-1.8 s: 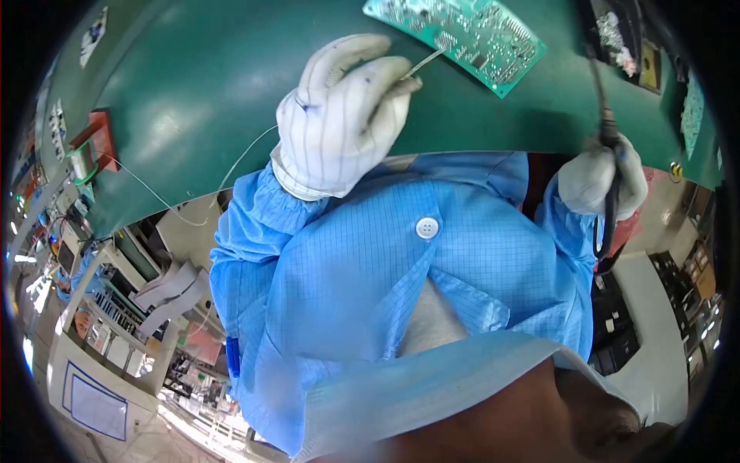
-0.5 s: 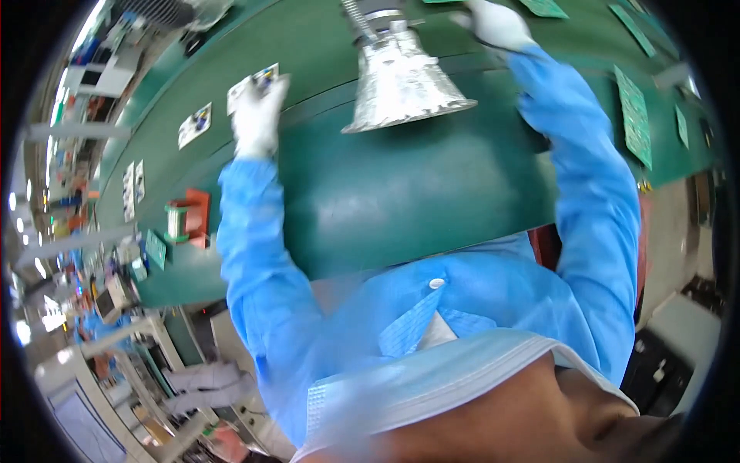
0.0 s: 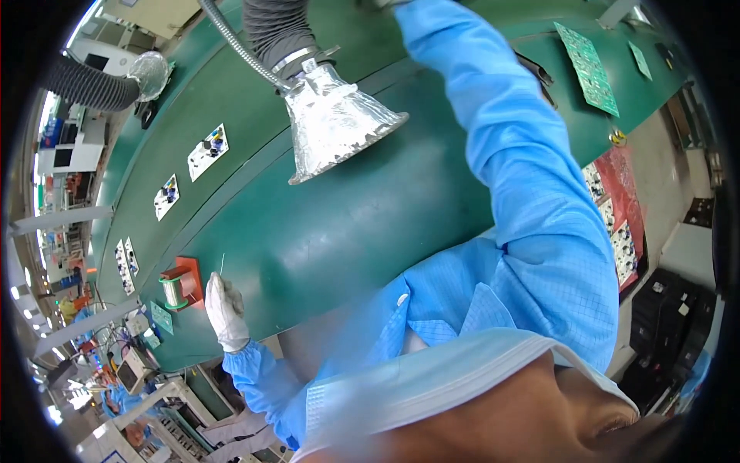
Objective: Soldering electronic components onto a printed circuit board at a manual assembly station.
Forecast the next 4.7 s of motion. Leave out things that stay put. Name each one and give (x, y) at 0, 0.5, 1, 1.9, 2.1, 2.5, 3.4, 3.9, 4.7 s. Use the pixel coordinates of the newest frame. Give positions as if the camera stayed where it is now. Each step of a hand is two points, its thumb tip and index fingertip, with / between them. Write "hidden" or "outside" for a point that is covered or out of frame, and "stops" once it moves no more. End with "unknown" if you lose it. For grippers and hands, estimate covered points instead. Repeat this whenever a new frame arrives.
solder wire strand: (222, 269) (229, 279) (189, 320) (161, 354) (158, 353) (157, 354) (167, 367) (174, 340) (368, 201)
large green circuit board panel: (491, 8) (622, 54) (601, 52) hidden hidden hidden hidden (614, 73) (614, 73)
small green and white circuit board: hidden hidden hidden (154, 336) (154, 336) (153, 335) (156, 341) (250, 310) (402, 193)
left hand: (215, 275)/(230, 280) (227, 288)/(238, 289) (188, 347)/(197, 342) (163, 342)/(171, 352) (164, 340)/(168, 350) (158, 336)/(167, 350) (160, 352)/(165, 358) (201, 347)/(196, 344) (396, 226)/(382, 219)
right hand: outside (635, 60)/(643, 61) (605, 65)/(615, 67) (510, 160)/(519, 144) (513, 160)/(523, 145) (516, 156)/(523, 141) (519, 149)/(520, 135) (495, 152)/(495, 137) (494, 138)/(503, 122)

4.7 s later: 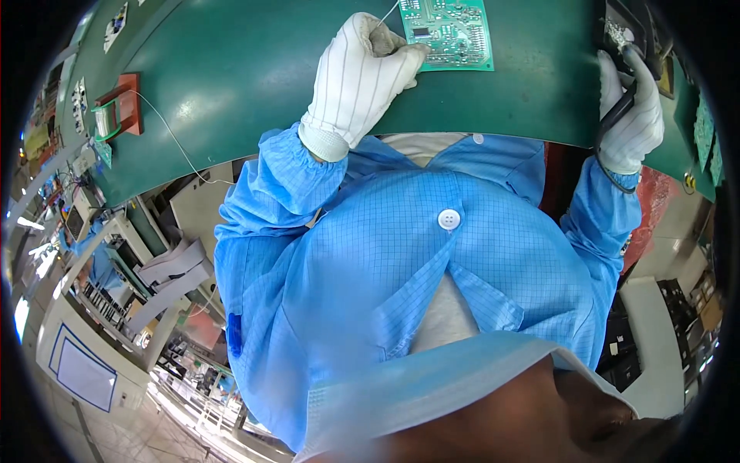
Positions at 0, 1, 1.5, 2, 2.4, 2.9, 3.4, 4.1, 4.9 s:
soldering iron: (630, 64) (582, 128) (530, 135) (526, 131) (565, 126) hidden hidden hidden hidden
solder wire strand: (387, 14) (466, 81) (454, 71) (453, 66) (405, 2) outside (226, 33) hidden hidden
small green and white circuit board: (446, 25) (466, 29) (467, 28) (463, 28) (468, 31) (439, 4) (333, 72) (186, 197) hidden
left hand: (415, 63)/(398, 46) (439, 86)/(434, 79) (434, 89)/(438, 73) (426, 87)/(430, 72) (428, 89)/(433, 78) outside (275, 71)/(258, 58) (158, 252)/(161, 239) outside
right hand: (599, 54)/(623, 52) (578, 133)/(605, 129) (526, 147)/(542, 136) (518, 146)/(534, 132) (560, 136)/(582, 121) unknown

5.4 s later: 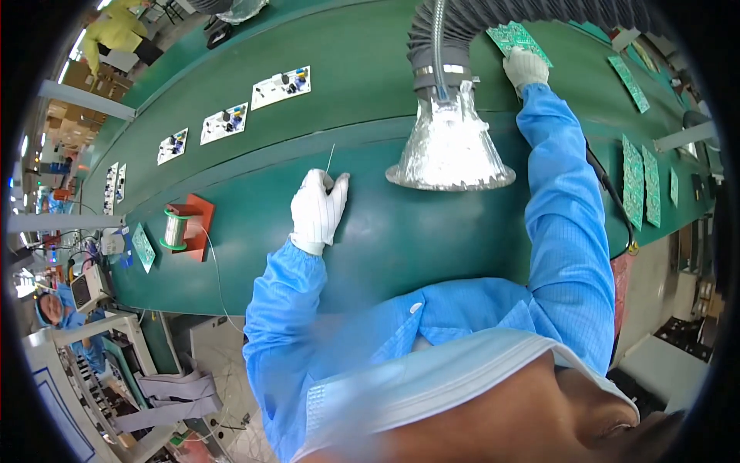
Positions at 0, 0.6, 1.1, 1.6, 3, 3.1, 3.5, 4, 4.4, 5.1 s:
solder wire strand: (330, 160) (334, 145) (350, 218) (308, 231) (158, 315) (152, 316) (159, 312) (173, 302) (192, 289) (433, 258)
large green circuit board panel: (517, 42) (581, 74) (558, 246) (444, 261) (286, 219) stops
small green and white circuit board: hidden hidden hidden hidden hidden hidden (139, 288) (140, 291) (241, 273) (477, 274)
left hand: (349, 176)/(328, 182) (355, 167)/(334, 170) (362, 231)/(341, 230) (309, 242)/(311, 235) (163, 301)/(173, 298) (152, 304)/(155, 304) (159, 286)/(151, 291) (140, 297)/(137, 299) (229, 316)/(217, 311) (445, 294)/(421, 293)
right hand: (505, 54)/(519, 52) (617, 68)/(620, 75) (640, 225)/(636, 210) (487, 289)/(486, 277) (457, 247)/(451, 233) (478, 243)/(469, 230) (521, 246)/(520, 229) (515, 245)/(513, 231) (502, 252)/(500, 235) (540, 261)/(523, 250)

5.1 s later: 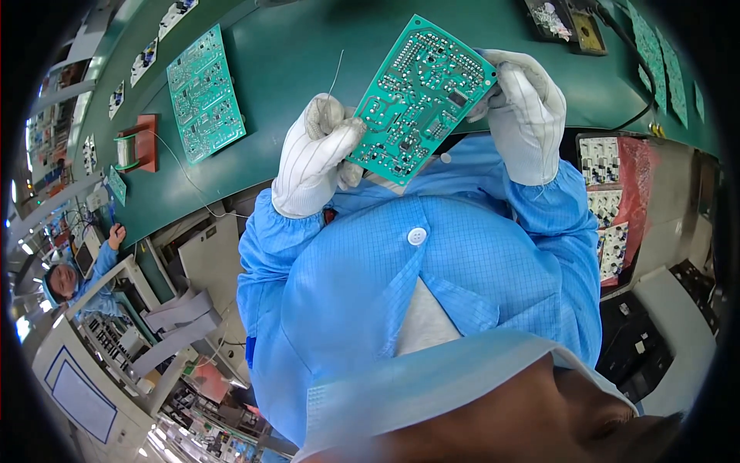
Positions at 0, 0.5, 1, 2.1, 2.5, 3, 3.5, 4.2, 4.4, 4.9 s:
soldering iron: (604, 14) (604, 14) (604, 14) (547, 62) (496, 69) (494, 66) (492, 64) (514, 55) (543, 35) (493, 64)
solder wire strand: (335, 76) (331, 73) (320, 53) (404, 47) (432, 49) (430, 40) (428, 37) (431, 43) (430, 41) (428, 36)
small green and white circuit board: (419, 100) (415, 95) (416, 78) (408, 45) stops
left hand: (360, 120)/(336, 128) (351, 117)/(335, 123) (339, 85)/(333, 97) (373, 65)/(363, 56) (418, 63)/(407, 49) (424, 56)/(410, 38) (412, 56)/(409, 39) (413, 62)/(407, 47) (419, 59)/(408, 46) (424, 28)/(416, 20)
right hand: (507, 69)/(478, 57) (499, 65)/(472, 52) (585, 48)/(559, 29) (571, 91)/(581, 78) (507, 101)/(519, 83) unknown

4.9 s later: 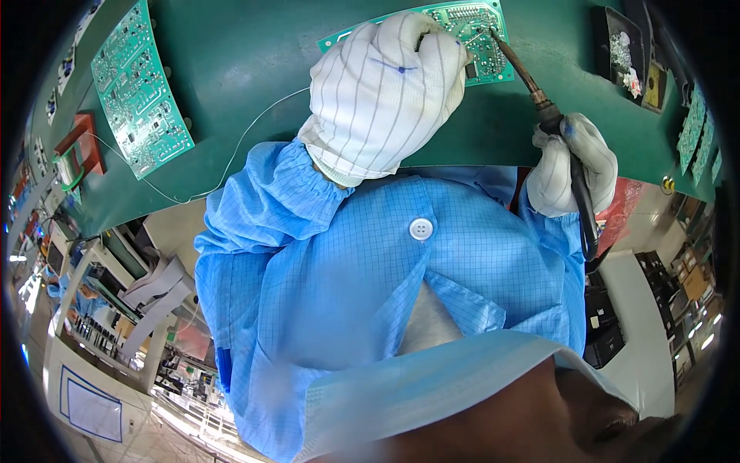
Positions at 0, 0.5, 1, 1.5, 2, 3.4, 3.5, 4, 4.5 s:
soldering iron: (550, 118) (549, 112) (560, 121) (639, 113) (629, 100) (646, 100) (646, 94) (633, 98) (618, 104)
solder wire strand: (472, 39) (471, 39) (442, 68) (419, 92) hidden (99, 233) (101, 236) (123, 182) outside
small green and white circuit board: (432, 38) (432, 38) (432, 38) (423, 42) (111, 70) hidden hidden hidden hidden
small green and white circuit board: hidden hidden hidden hidden hidden (96, 200) (96, 198) (79, 202) (406, 60)
left hand: (466, 21)/(462, 12) (454, 37)/(442, 41) (432, 53)/(433, 37) (380, 104)/(374, 98) (109, 116)/(95, 102) (97, 213)/(107, 223) (98, 210)/(107, 223) (73, 236)/(70, 246) (395, 44)/(333, 27)
right hand: (547, 132)/(565, 126) (554, 130)/(569, 119) (566, 137)/(578, 126) (629, 123)/(638, 117) (622, 110)/(630, 103) (633, 106)/(645, 106) (633, 102)/(646, 103) (625, 101)/(633, 91) (610, 113)/(624, 111)

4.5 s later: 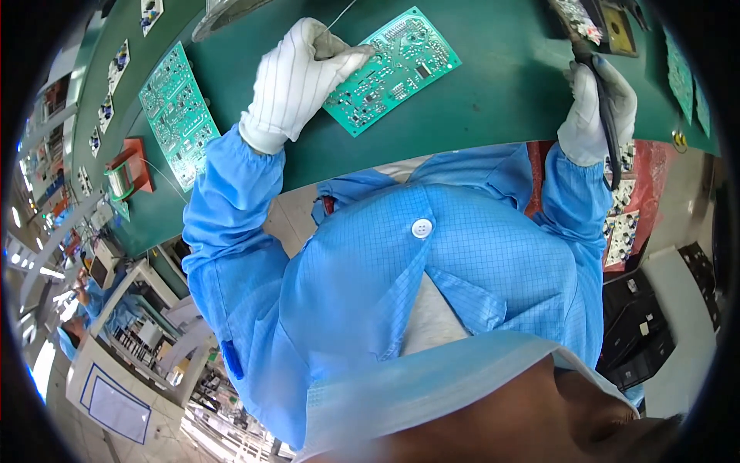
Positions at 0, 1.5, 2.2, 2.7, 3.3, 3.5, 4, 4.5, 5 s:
soldering iron: (585, 58) (502, 127) (504, 125) (611, 80) (610, 63) (609, 63) hidden hidden hidden
solder wire strand: (339, 17) (434, 80) (434, 80) (368, 129) (95, 130) (131, 123) (232, 116) (320, 123) (324, 109)
small green and white circuit board: (387, 72) (387, 70) (386, 70) (378, 74) (183, 105) (168, 18) outside stops
left hand: (373, 61)/(327, 57) (411, 95)/(406, 94) (411, 96)/(406, 96) (367, 137)/(341, 141) (146, 153)/(127, 136) (133, 36)/(130, 24) (162, 122)/(165, 107) (319, 131)/(309, 139) (318, 120)/(311, 127)
right hand: (584, 71)/(597, 65) (499, 152)/(511, 128) (501, 148)/(514, 125) (599, 87)/(617, 78) (608, 72)/(614, 64) (608, 75)/(617, 67) unknown

